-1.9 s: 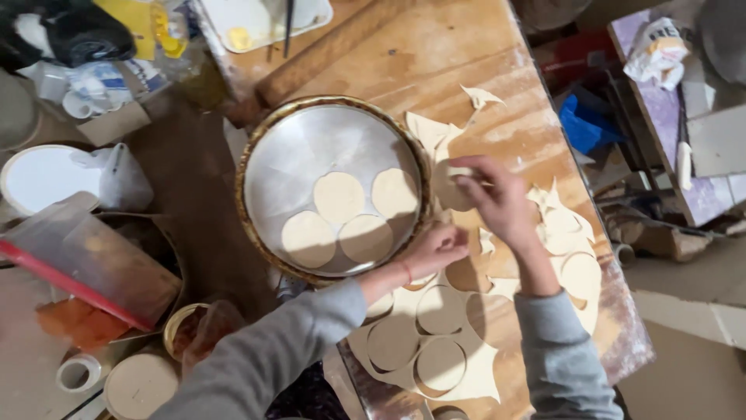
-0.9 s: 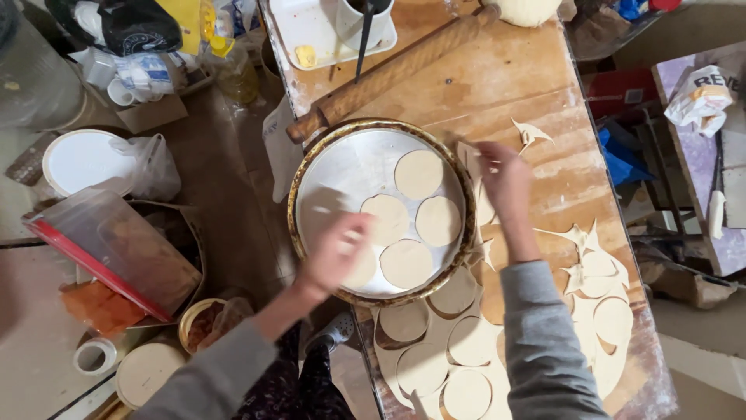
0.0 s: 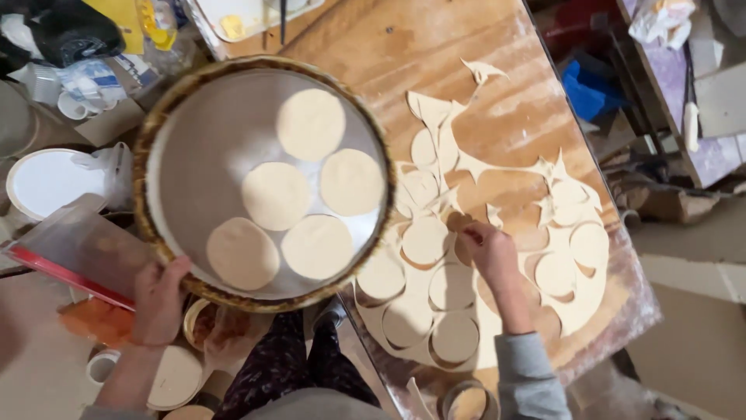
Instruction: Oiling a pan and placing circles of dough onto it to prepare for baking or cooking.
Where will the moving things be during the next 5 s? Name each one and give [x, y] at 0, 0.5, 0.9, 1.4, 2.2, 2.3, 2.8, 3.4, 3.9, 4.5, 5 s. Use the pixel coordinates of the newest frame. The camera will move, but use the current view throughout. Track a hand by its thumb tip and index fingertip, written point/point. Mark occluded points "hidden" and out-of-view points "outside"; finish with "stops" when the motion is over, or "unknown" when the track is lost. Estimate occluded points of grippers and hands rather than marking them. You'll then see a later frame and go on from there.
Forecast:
round metal pan with dark browned rim: [265, 183] [344, 148] [360, 141] [366, 150] stops
dough circle: [310, 124] [385, 107] [398, 103] stops
dough circle: [452, 286] [452, 286] [452, 286] [452, 286] [452, 286] [452, 286] [479, 267] [328, 205] [314, 185] [299, 162] [299, 162]
cut-out dough sheet scraps: [476, 274] [492, 289] [503, 297] [514, 294] [521, 286] [516, 281] [499, 263] stops
left hand: [183, 260]/[195, 255] [278, 209]/[283, 206] [302, 196]/[305, 196] [394, 279]/[402, 272] [457, 307]/[464, 297] [445, 304]/[449, 296] [415, 296]/[424, 288] [292, 240]/[296, 232] [288, 238]/[293, 230] [353, 283]/[362, 275] [388, 292]/[386, 279]
right hand: [462, 237]/[464, 229] [486, 277]/[490, 268] [500, 265]/[505, 259] [522, 269]/[526, 263] [502, 293]/[507, 286] [495, 285]/[499, 280] [490, 260]/[491, 247] [329, 189]/[315, 189] [313, 166]/[299, 168] [412, 237]/[414, 229] [416, 271]/[422, 257]

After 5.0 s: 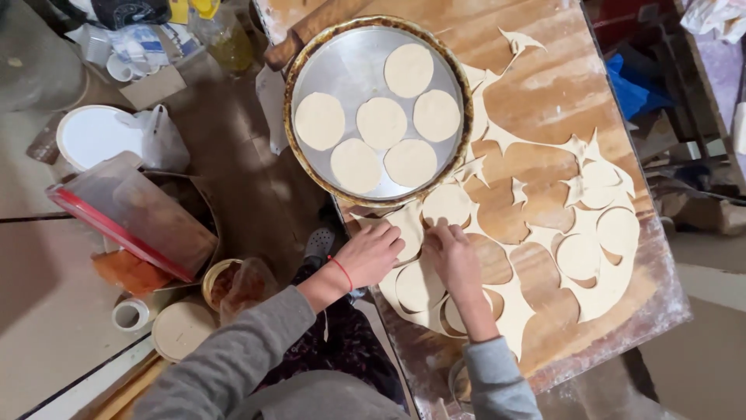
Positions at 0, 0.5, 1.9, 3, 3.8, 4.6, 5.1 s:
round metal pan with dark browned rim: [379, 111] [379, 111] [379, 111] [379, 111] [406, 143] outside outside
dough circle: [409, 70] [409, 70] [409, 70] [409, 70] [427, 87] outside outside
dough circle: [319, 120] [319, 120] [319, 120] [319, 120] [313, 138] outside outside
dough circle: [404, 234] [404, 234] hidden [367, 65] [359, 76] outside outside
left hand: [396, 261]/[395, 249] [404, 269]/[417, 240] [376, 254]/[385, 235] [316, 177]/[312, 160] [283, 160]/[301, 163] outside outside
right hand: [426, 243]/[434, 230] [428, 241]/[432, 231] [421, 240]/[424, 238] [378, 54]/[367, 43] [491, 74]/[495, 75] outside outside

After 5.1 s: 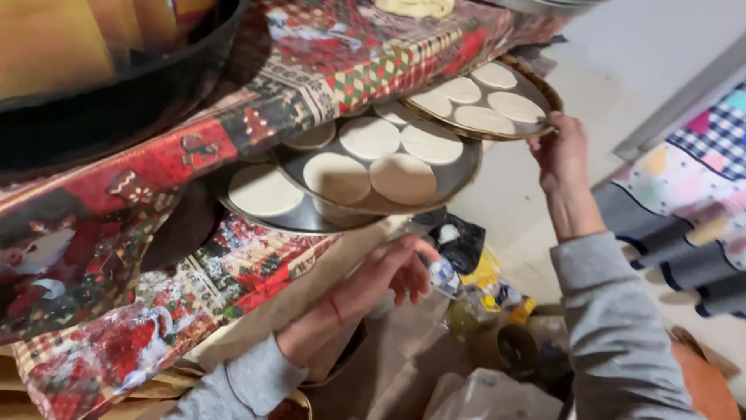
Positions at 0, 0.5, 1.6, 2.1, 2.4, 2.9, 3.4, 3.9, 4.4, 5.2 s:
round metal pan with dark browned rim: [480, 99] [467, 86] [464, 120] [464, 120] [464, 120] hidden hidden hidden hidden hidden
round metal pan with pale stained rim: hidden hidden hidden hidden hidden [729, 412] outside outside [549, 356] [570, 359]
black pastry brush: outside outside outside outside outside outside outside outside outside [695, 403]
left hand: [408, 237]/[431, 261] [412, 234]/[436, 260] [527, 216]/[544, 252] [520, 207]/[544, 244] [562, 183]/[603, 231] [508, 246]/[539, 288] outside outside [487, 380]/[486, 339] [521, 365]/[513, 331]
right hand: [555, 114]/[553, 116] [518, 88]/[512, 103] unknown

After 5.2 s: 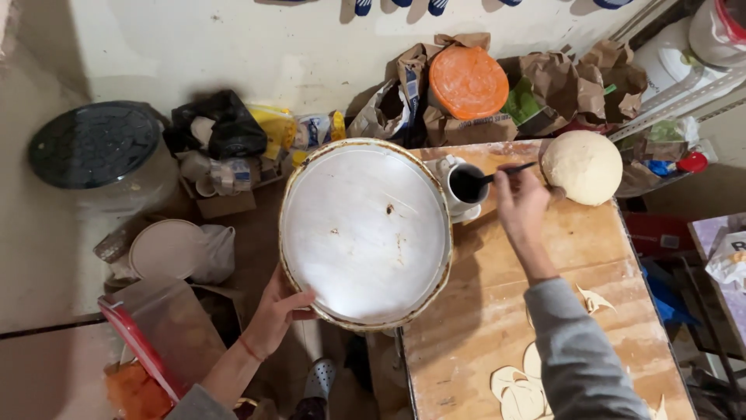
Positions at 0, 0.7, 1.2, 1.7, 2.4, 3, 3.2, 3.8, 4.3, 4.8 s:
round metal pan with pale stained rim: [366, 234] [434, 283] [397, 321] [438, 402] [423, 389] [370, 341] [378, 362] [405, 383] [425, 391] [412, 385]
black pastry brush: [490, 178] [401, 312] outside outside outside outside outside [508, 414] outside outside
left hand: [312, 293]/[304, 252] [341, 360]/[343, 293] outside/[313, 357] outside/[332, 392] outside/[322, 380] outside/[287, 381] outside/[280, 382] outside/[299, 388] outside/[316, 382] outside/[319, 388]
right hand: [498, 174]/[500, 169] [451, 341]/[447, 334] outside outside outside outside outside outside outside outside

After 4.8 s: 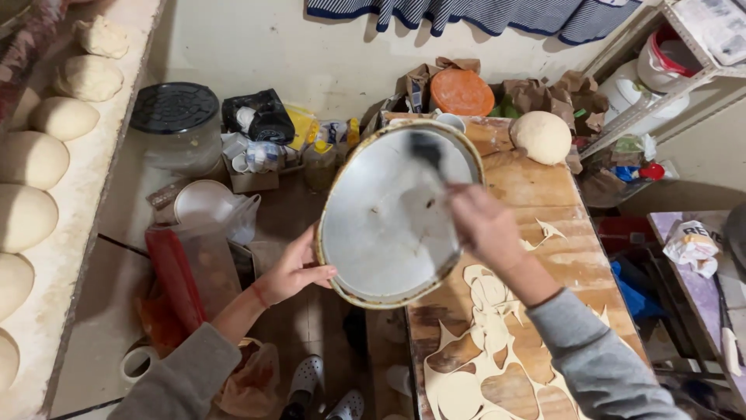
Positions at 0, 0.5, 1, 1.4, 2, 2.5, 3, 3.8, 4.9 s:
round metal pan with pale stained rim: [400, 213] [377, 173] [399, 192] [401, 179] [335, 243] [364, 265] [390, 245] [419, 232] [419, 232]
black pastry brush: [436, 166] [425, 251] [385, 265] [387, 255] [462, 131] [430, 120] stops
dough circle: hidden hidden hidden hidden hidden hidden [482, 258] [482, 258] [492, 229]
cut-out dough sheet scraps: [513, 356] [513, 356] [513, 356] [513, 356] [513, 356] [513, 356] [513, 356] [513, 356] [531, 284]
left hand: [332, 269]/[333, 217] [321, 247]/[315, 202] [335, 255]/[332, 207] [335, 241]/[332, 189] [275, 282]/[271, 252] [306, 289]/[307, 270] [340, 274]/[343, 256] [442, 209]/[446, 194] [499, 213]/[496, 219]
right hand: [458, 216]/[446, 207] [441, 259]/[443, 257] [427, 293]/[408, 281] [428, 275]/[415, 266] [453, 164]/[455, 151] [469, 174]/[464, 156] [537, 270]/[539, 266] [492, 233]/[495, 231] [549, 238]/[543, 237]

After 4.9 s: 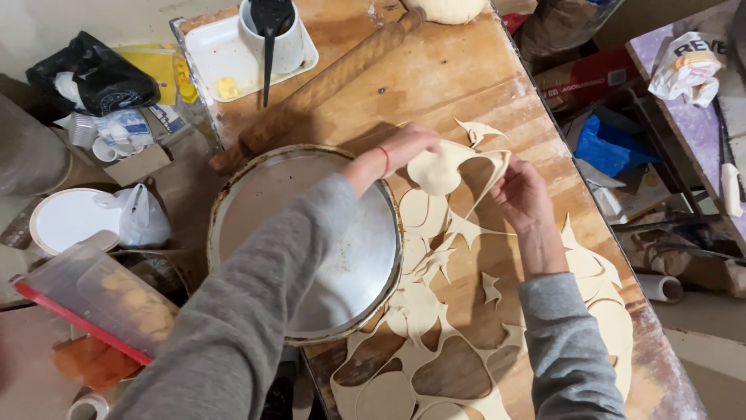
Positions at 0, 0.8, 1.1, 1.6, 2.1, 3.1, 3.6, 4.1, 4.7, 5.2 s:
dough circle: [434, 171] [367, 215] [320, 260] [311, 251] stops
dough circle: [421, 212] [421, 212] [421, 212] [421, 212] [421, 212] [428, 216] [321, 329] [306, 347] stops
cut-out dough sheet scraps: [472, 286] [441, 342] [441, 342] [441, 342] [474, 326] [486, 338] [486, 338] [486, 338] [489, 324] [489, 327]
left hand: [438, 145]/[437, 154] [369, 198]/[389, 191] [321, 239]/[331, 229] [319, 221]/[317, 211] [432, 194]/[442, 190] [439, 185]/[431, 175] [345, 290]/[339, 278] [383, 271]/[385, 265] [393, 291]/[407, 273] [401, 281]/[403, 248]
right hand: [514, 160]/[506, 160] [408, 185]/[389, 188] [343, 234]/[345, 231] [394, 205]/[391, 191] [468, 188]/[469, 176] [451, 205]/[451, 197] [363, 287]/[371, 275] [454, 239]/[458, 220] [506, 252]/[516, 244] [485, 244]/[491, 236]

